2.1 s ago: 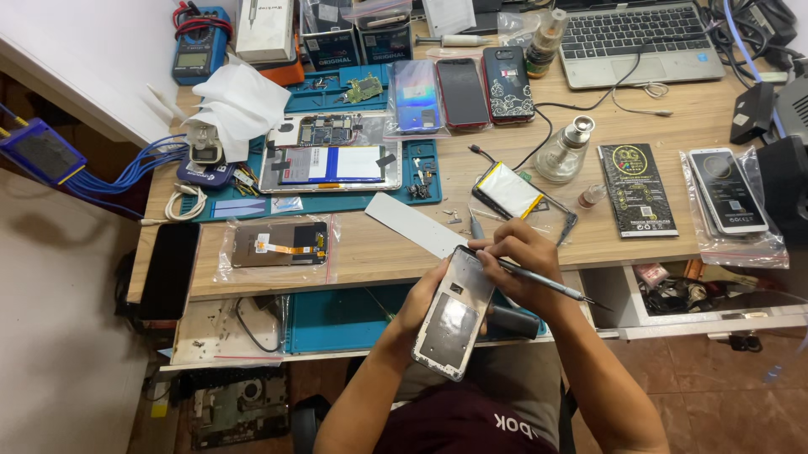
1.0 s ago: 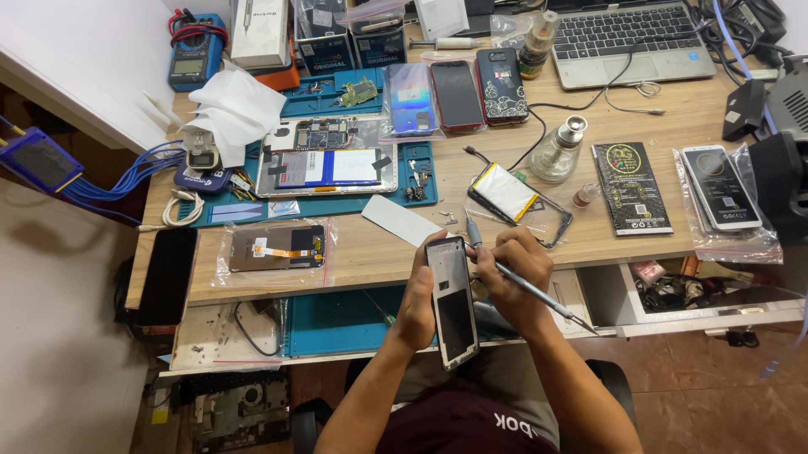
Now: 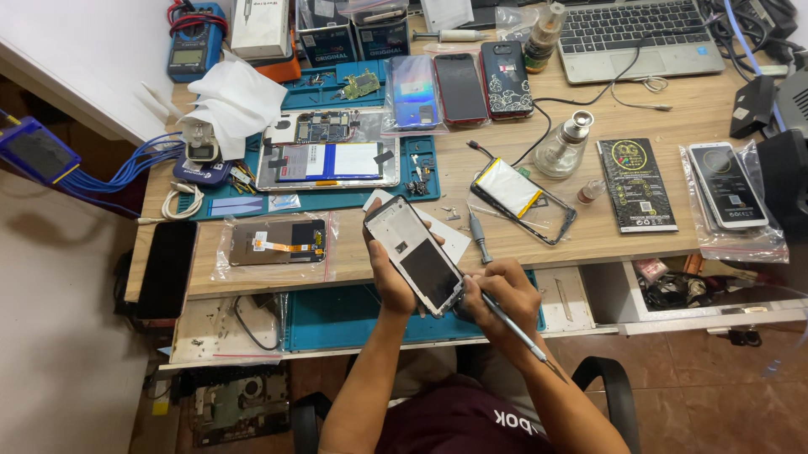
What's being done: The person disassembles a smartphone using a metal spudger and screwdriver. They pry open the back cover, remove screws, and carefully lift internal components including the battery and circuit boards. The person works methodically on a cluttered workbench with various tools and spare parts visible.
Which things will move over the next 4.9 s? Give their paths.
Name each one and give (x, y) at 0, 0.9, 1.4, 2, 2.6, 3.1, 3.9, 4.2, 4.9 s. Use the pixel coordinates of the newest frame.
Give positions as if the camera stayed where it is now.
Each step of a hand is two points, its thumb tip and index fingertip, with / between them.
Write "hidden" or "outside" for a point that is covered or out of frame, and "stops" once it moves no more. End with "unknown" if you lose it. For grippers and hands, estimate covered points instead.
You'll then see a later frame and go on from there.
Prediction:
opened smartphone chassis: (415, 255) (404, 243) (406, 244) (407, 242) (408, 242) (407, 243) (412, 246) (411, 243) (433, 248)
long metal spudger: (514, 327) (505, 313) (489, 305) (495, 318) (475, 290) (475, 297) (466, 279) (490, 289) (542, 254)
left hand: (375, 256)/(383, 212) (362, 235)/(405, 212) (366, 237)/(411, 218) (366, 233)/(413, 216) (373, 230)/(405, 209) (376, 225)/(405, 206) (371, 223)/(405, 204) (369, 227)/(416, 214) (418, 235)/(379, 198)
right hand: (467, 282)/(475, 298) (465, 277)/(471, 283) (452, 271)/(457, 274) (459, 281)/(464, 283) (438, 252)/(445, 253) (442, 261)/(444, 261) (432, 247)/(436, 251) (448, 257)/(451, 265) (485, 238)/(487, 243)

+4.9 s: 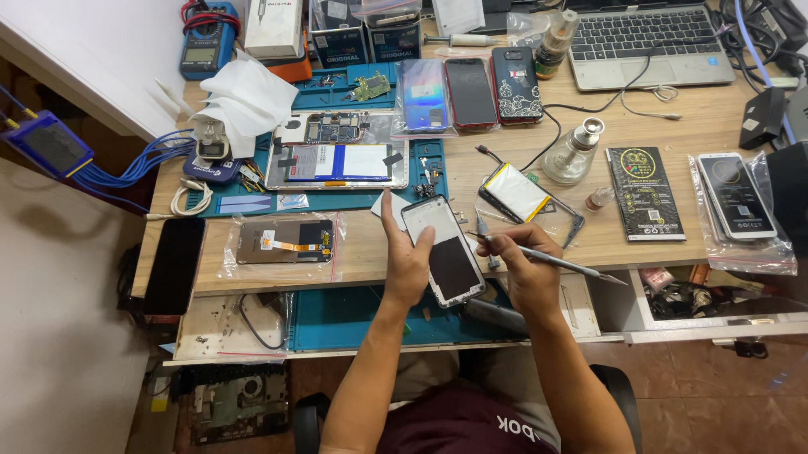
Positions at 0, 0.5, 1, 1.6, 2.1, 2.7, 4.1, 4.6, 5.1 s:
opened smartphone chassis: (443, 251) (444, 257) (444, 238) (510, 210) (454, 274) (423, 284) (424, 292) (426, 296) (429, 299)
long metal spudger: (553, 260) (537, 253) (529, 289) (601, 273) (561, 276) (573, 317) (535, 326) stops
left hand: (429, 238)/(391, 199) (451, 239)/(451, 246) (425, 223)/(431, 229) (452, 238)/(454, 226) (484, 329)/(466, 228) (474, 304)/(422, 257) (470, 309)/(427, 267) (473, 313)/(429, 271) (480, 317)/(434, 273)
right hand: (496, 242)/(497, 247) (477, 246)/(481, 244) (485, 255)/(492, 244) (565, 234)/(577, 228) (508, 258)/(513, 250) (509, 287)/(511, 275) (491, 296)/(498, 290) stops

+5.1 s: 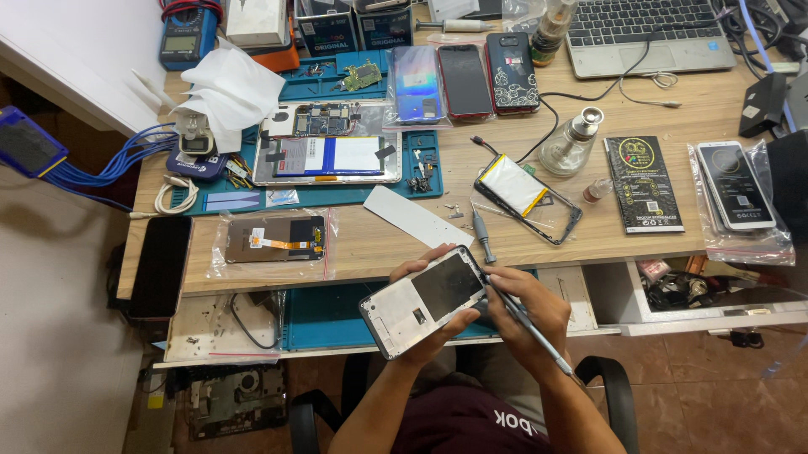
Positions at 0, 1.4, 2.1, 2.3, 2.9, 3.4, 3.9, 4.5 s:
opened smartphone chassis: (423, 301) (425, 306) (356, 287) (332, 292) (378, 259) (438, 270) (439, 290) (441, 289)
long metal spudger: (533, 329) (532, 326) (454, 201) (399, 229) (392, 230) stops
left hand: (476, 320)/(428, 275) (482, 326)/(430, 280) (394, 303)/(358, 263) (354, 305)/(332, 268) (386, 265)/(389, 244) (361, 255)/(451, 268) (413, 262)/(472, 263) (415, 270)/(464, 261)
right hand: (488, 295)/(494, 290) (484, 288)/(487, 281) (453, 238)/(459, 202) (421, 252)/(419, 235) (432, 265)/(422, 251) (479, 256)/(481, 259) (472, 233)/(464, 212) (537, 295)/(487, 320)

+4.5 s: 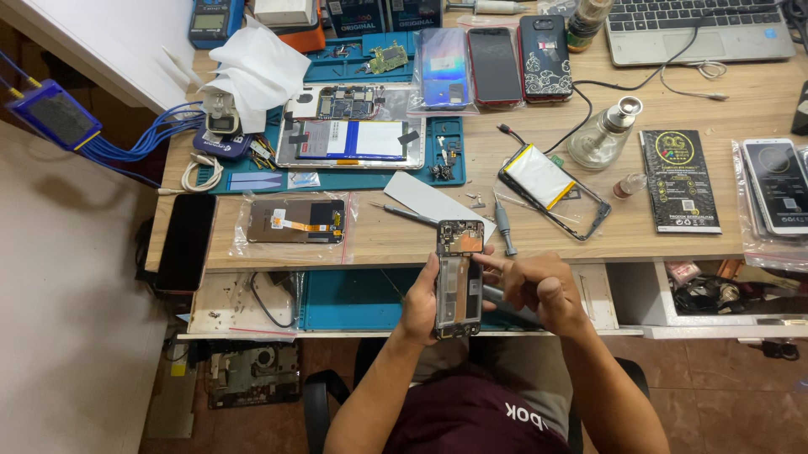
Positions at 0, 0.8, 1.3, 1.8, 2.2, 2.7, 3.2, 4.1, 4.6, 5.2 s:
opened smartphone chassis: (460, 279) (463, 285) (465, 287) (468, 284) (467, 285) (468, 289) (467, 284) (473, 290) stops
left hand: (435, 259)/(485, 252) (439, 265)/(487, 262) (443, 263)/(490, 265) (447, 259)/(493, 256) (448, 258)/(491, 262) (447, 256)/(487, 259) (442, 249)/(489, 252) (474, 275)/(481, 268) (480, 281)/(484, 276) (476, 289)/(486, 271)
right hand: (563, 291)/(507, 314) (549, 297)/(501, 306) (551, 296)/(504, 303) (485, 271)/(479, 265) (481, 273)/(479, 272) (480, 276)/(479, 279) (470, 313)/(477, 275) (485, 321)/(482, 278) (507, 293)/(500, 272) (515, 267)/(508, 256)

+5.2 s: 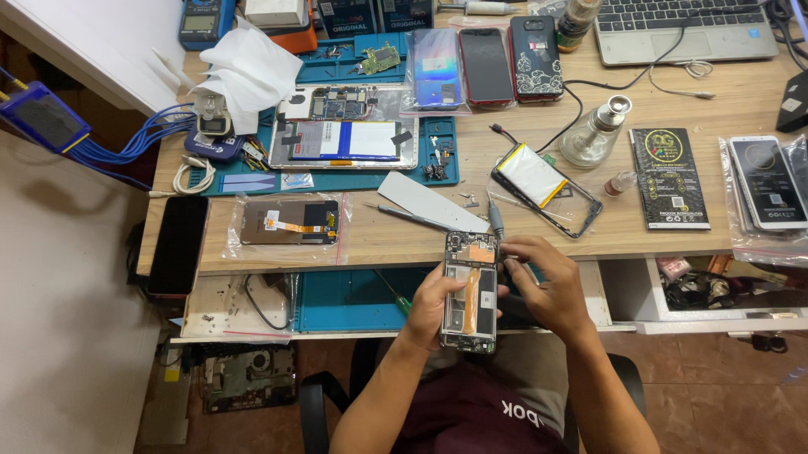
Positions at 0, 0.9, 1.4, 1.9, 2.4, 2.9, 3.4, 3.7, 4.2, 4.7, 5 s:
opened smartphone chassis: (470, 293) (471, 296) (432, 278) (386, 265) (403, 277) (451, 292) (464, 309) stops
long metal spudger: (408, 216) (408, 216) (408, 216) (427, 224) (476, 186) (556, 272) (571, 262) (569, 259) stops
left hand: (471, 288)/(481, 269) (469, 305)/(483, 274) (430, 280)/(439, 249) (357, 256)/(387, 234) (365, 260)/(412, 244) (425, 264)/(472, 260) (442, 285)/(488, 288) (444, 286)/(490, 291) (449, 285)/(494, 293) (449, 276)/(500, 285) (449, 279)/(498, 285)
right hand: (509, 265)/(502, 254) (489, 268)/(485, 245) (537, 233)/(532, 220) (456, 239)/(453, 231) (487, 218)/(486, 210) (516, 271)/(520, 258) (518, 263)/(522, 257) (515, 265)/(519, 257) (512, 260)/(515, 254) (517, 257)/(521, 254) (519, 258)/(521, 252)

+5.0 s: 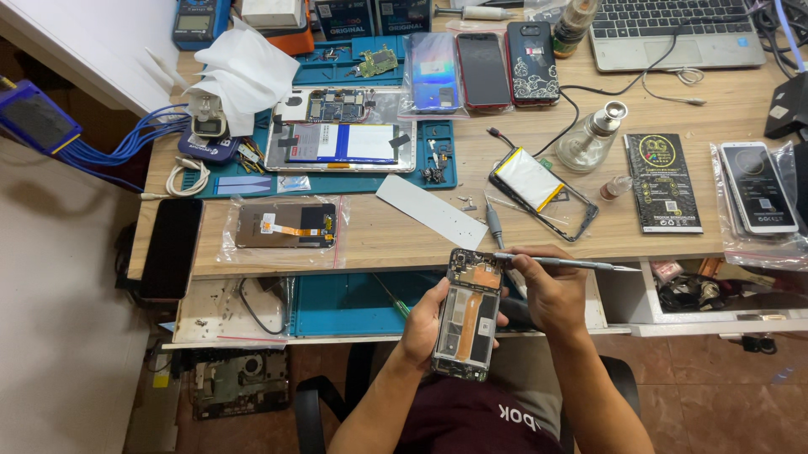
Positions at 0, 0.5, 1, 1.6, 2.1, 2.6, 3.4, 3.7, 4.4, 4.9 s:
opened smartphone chassis: (468, 314) (467, 312) (461, 302) (457, 308) (451, 305) (453, 307) (460, 311) stops
long metal spudger: (563, 261) (572, 267) (576, 284) (608, 262) (584, 251) (570, 270) (570, 271) (571, 273) (558, 279) (567, 264)
left hand: (448, 283)/(497, 289) (448, 280)/(493, 284) (439, 270)/(484, 271) (438, 275)/(482, 275) (431, 273)/(476, 272) (432, 276)/(476, 275) (434, 283)/(484, 285) (435, 278)/(485, 283) (442, 290)/(486, 287) (437, 285)/(486, 284)
right hand: (517, 262)/(520, 256) (525, 261)/(529, 255) (526, 278)/(528, 271) (576, 269)/(565, 274) (545, 266)/(543, 259) (524, 274)/(530, 266) (524, 270)/(529, 271) (525, 269)/(528, 273) (511, 275)/(518, 276) (524, 268)/(527, 270)

